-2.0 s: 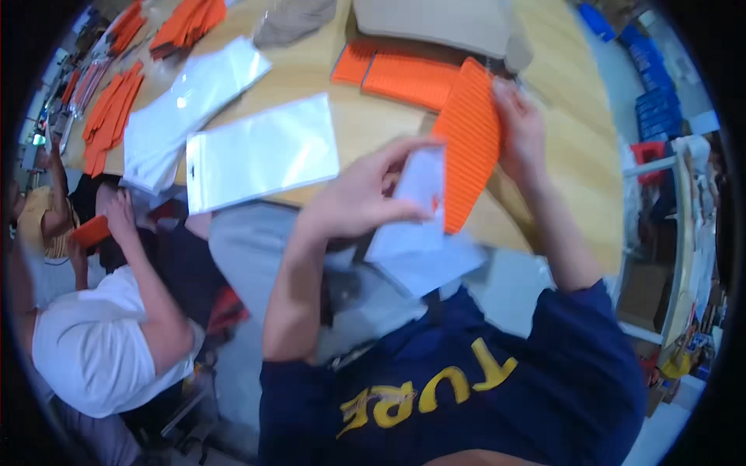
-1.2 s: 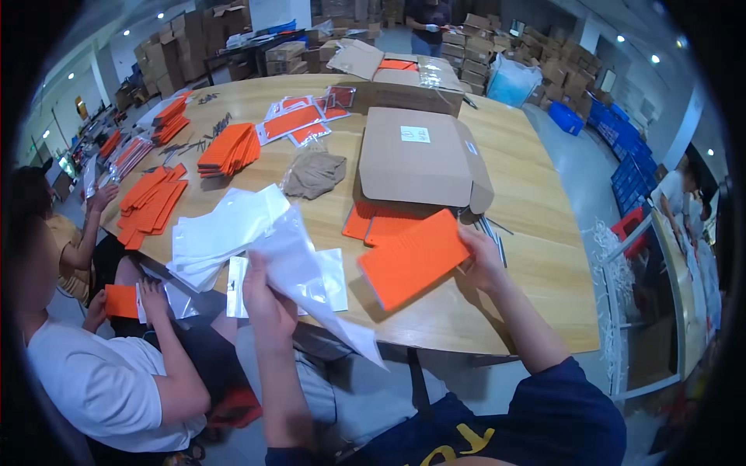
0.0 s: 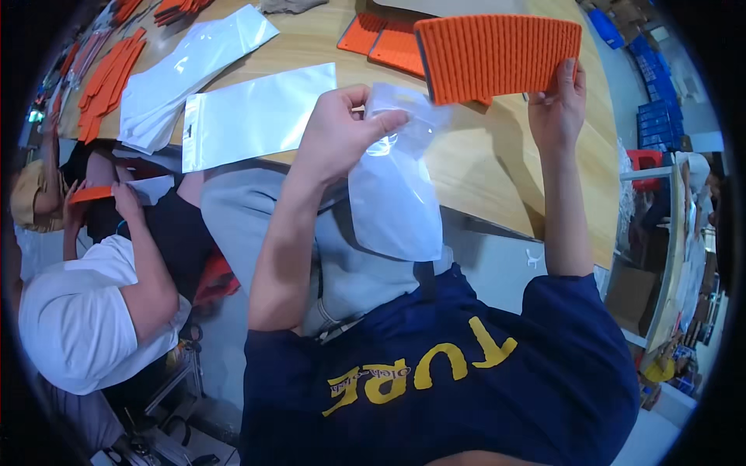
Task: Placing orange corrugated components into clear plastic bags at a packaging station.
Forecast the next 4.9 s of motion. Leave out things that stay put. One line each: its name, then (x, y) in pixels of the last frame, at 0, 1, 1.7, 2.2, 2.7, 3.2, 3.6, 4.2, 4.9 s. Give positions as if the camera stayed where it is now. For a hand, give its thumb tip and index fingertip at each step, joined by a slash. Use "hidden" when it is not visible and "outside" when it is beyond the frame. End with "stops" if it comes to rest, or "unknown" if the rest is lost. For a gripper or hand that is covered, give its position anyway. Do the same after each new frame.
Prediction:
orange ribbed plate: (498, 56) (477, 85) (455, 121) (443, 152) (421, 193) (418, 182) (424, 194) (421, 187) (431, 207)
clear plastic zip bag: (396, 177) (378, 205) (395, 218) (431, 197) (417, 192) (418, 176) (423, 189) (421, 180) (423, 199)
left hand: (402, 120)/(391, 117) (409, 116)/(399, 127) (423, 119)/(428, 139) (441, 140)/(436, 131) (428, 125)/(416, 121) (421, 115)/(401, 123) (440, 131)/(429, 134) (416, 116)/(401, 124) (294, 69)/(308, 85)
right hand: (572, 65)/(560, 53) (536, 58)/(526, 45) (493, 67)/(487, 48) (481, 98)/(472, 84) (455, 154)/(453, 137) (463, 125)/(460, 128) (452, 132)/(452, 138) (465, 124)/(471, 143) (434, 132)/(462, 151)

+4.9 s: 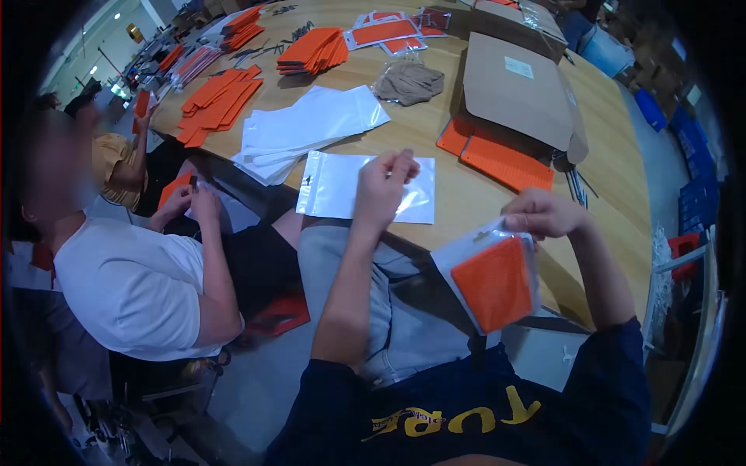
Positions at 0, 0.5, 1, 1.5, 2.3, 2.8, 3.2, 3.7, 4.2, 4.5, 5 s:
orange ribbed plate: (494, 283) (399, 29) (399, 29) (399, 29) (399, 29) (399, 29) hidden hidden hidden hidden hidden
clear plastic zip bag: (490, 276) (397, 29) (397, 29) (397, 29) (397, 29) (397, 29) hidden hidden hidden hidden hidden
orange ribbed plate: (507, 164) (507, 164) (507, 164) (507, 164) (514, 160) (519, 163) (529, 166) (535, 177) (534, 183) (539, 186) (539, 171)
clear plastic zip bag: (356, 188) (399, 192) (401, 186) (375, 168) (458, 222) (455, 243) (455, 239) (478, 208) (497, 221) (478, 195) (435, 244)
left hand: (408, 156)/(414, 172) (386, 174)/(369, 170) (345, 174)/(335, 171) (315, 158)/(310, 152) (409, 173)/(410, 172) (425, 188)/(418, 189) (437, 188)/(432, 181) (436, 180)/(432, 148) (466, 216)/(463, 176) (463, 185)/(451, 147) (391, 152)/(402, 146)
right hand: (506, 224)/(523, 241) (460, 156)/(453, 148) (442, 200)/(441, 175) (533, 183)/(518, 160) (531, 195)/(548, 158) (545, 189)/(558, 154) (570, 172)/(563, 162) (578, 183)/(579, 163) (560, 191)/(560, 169) (569, 183)/(564, 165) (587, 172)/(580, 164)

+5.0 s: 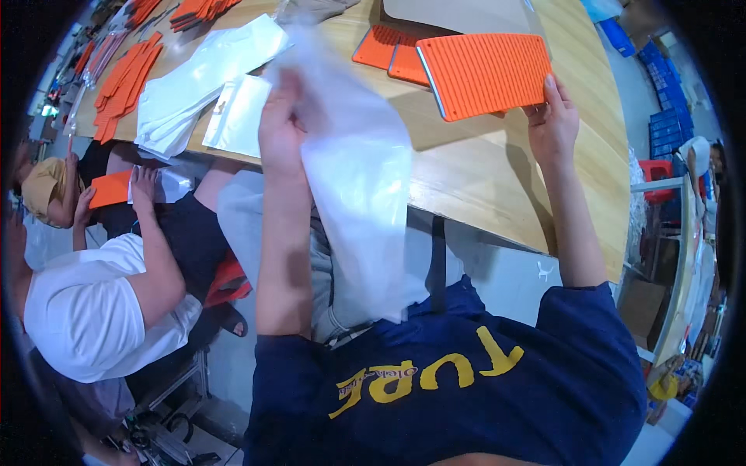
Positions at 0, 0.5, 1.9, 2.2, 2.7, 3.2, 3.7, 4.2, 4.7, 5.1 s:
orange ribbed plate: (485, 75) (501, 76) (496, 84) (482, 104) (471, 157) (481, 124) (453, 176) (438, 195) (427, 196) (430, 204)
clear plastic zip bag: (356, 181) (413, 203) (405, 197) (399, 216) (442, 265) (420, 221) (447, 194) (442, 185) (431, 185) (433, 197)
left hand: (285, 80)/(299, 70) (407, 128)/(388, 129) (411, 120)/(396, 120) (426, 133)/(421, 130) (441, 126)/(455, 139) (450, 171)/(445, 163) (456, 151)/(453, 155) (442, 134)/(438, 140) (432, 122)/(431, 131) (455, 152)/(450, 154)
right hand: (550, 81)/(540, 71) (575, 87)/(567, 67) (574, 91)/(572, 67) (546, 78)/(542, 57) (506, 103)/(487, 81) (531, 81)/(516, 64) (491, 126)/(477, 108) (468, 163)/(469, 151) (475, 152)/(476, 157) (468, 156)/(470, 165)

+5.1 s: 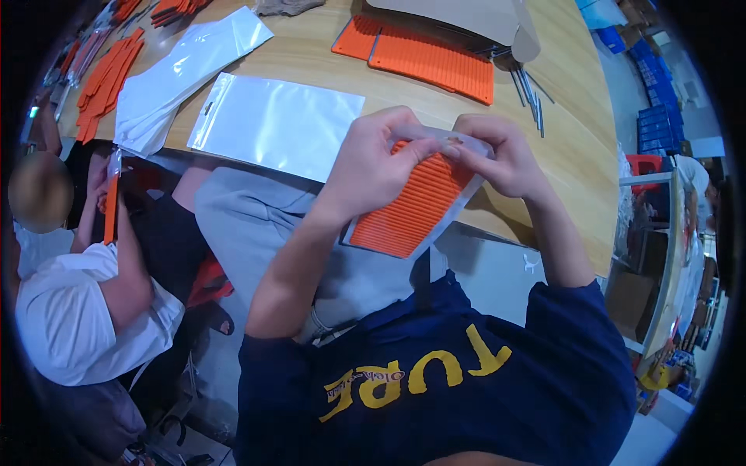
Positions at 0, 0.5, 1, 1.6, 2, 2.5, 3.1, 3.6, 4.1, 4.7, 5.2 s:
orange ribbed plate: (410, 200) (409, 195) (409, 200) (435, 242) outside outside stops
clear plastic zip bag: (414, 192) (411, 186) (411, 193) (429, 233) outside outside stops
orange ribbed plate: (431, 64) (431, 64) (431, 64) (431, 64) (431, 64) (431, 64) (431, 64) (431, 64) (431, 64) (418, 53) (415, 26)
clear plastic zip bag: (275, 125) (275, 125) (275, 125) (275, 125) (284, 128) (336, 145) (347, 142) (392, 84) (298, 59) (294, 103) (331, 186)
left hand: (438, 146)/(432, 147) (424, 135)/(422, 149) (416, 134)/(422, 128) (324, 81)/(325, 69) (211, 111)/(201, 101) (283, 86)/(286, 79) (292, 92)/(290, 95) (325, 71)/(326, 68) (247, 83)/(253, 64) (224, 81)/(236, 70) (328, 120)/(320, 115)
right hand: (452, 149)/(453, 159) (463, 154)/(469, 161) (460, 145)/(460, 156) (433, 193)/(438, 191) outside (350, 113)/(350, 66) (353, 117)/(351, 73) (333, 136)/(334, 77) (395, 59)/(404, 31) (436, 96)/(440, 32) (463, 54)/outside

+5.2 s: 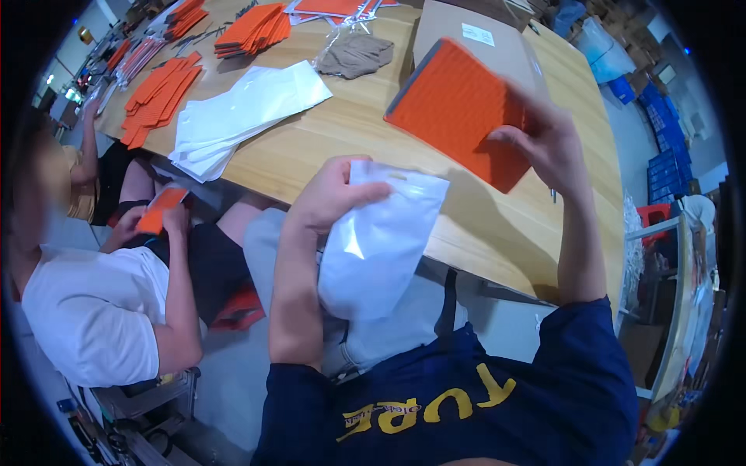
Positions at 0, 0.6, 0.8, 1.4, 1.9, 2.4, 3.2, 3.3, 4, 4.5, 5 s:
orange ribbed plate: (462, 114) (477, 153) (477, 169) (466, 182) (477, 152) (470, 204) (475, 221) (475, 222) (442, 207) (429, 179) (413, 219)
clear plastic zip bag: (379, 239) (391, 234) (387, 235) (393, 239) (383, 219) (393, 263) (393, 280) (393, 281) (396, 269) (402, 237) (406, 222)
left hand: (383, 183)/(374, 177) (402, 201)/(375, 197) (405, 203)/(382, 198) (404, 206)/(390, 199) (396, 191)/(373, 185) (425, 228)/(412, 219) (439, 206)/(430, 219) (442, 206)/(429, 223) (443, 218)/(432, 202) (421, 182)/(409, 155) (415, 182)/(399, 141)
right hand: (495, 136)/(489, 86) (496, 140)/(478, 115) (492, 149)/(473, 127) (483, 161)/(461, 143) (509, 128)/(490, 101) (490, 183)/(476, 166) (484, 208)/(476, 191) (485, 213)/(478, 196) (456, 170)/(463, 134) (441, 139)/(444, 101) (427, 198)/(422, 185)

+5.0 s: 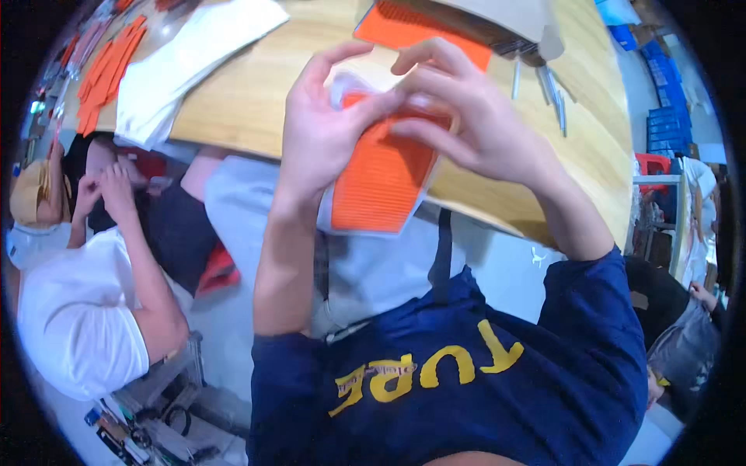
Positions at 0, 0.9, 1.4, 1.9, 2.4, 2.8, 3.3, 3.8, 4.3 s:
orange ribbed plate: (385, 165) (405, 171) (406, 188) (418, 184) (395, 180) (394, 216) (394, 215) outside outside
clear plastic zip bag: (382, 161) (406, 160) (406, 174) (421, 171) (396, 170) (393, 210) (393, 207) outside outside
left hand: (391, 110)/(367, 60) (375, 90)/(373, 87) (387, 107)/(383, 106) (422, 118)/(418, 116) (386, 104)/(382, 92) (398, 157)/(397, 149) (383, 161)/(368, 160) (230, 77)/(232, 60) (234, 72)/(213, 58)
right hand: (408, 128)/(401, 113) (438, 104)/(437, 106) (435, 112)/(429, 111) (445, 120)/(438, 131) (443, 121)/(445, 139) (426, 162)/(426, 166) (421, 160)/(429, 176) outside (390, 88)/(387, 54)

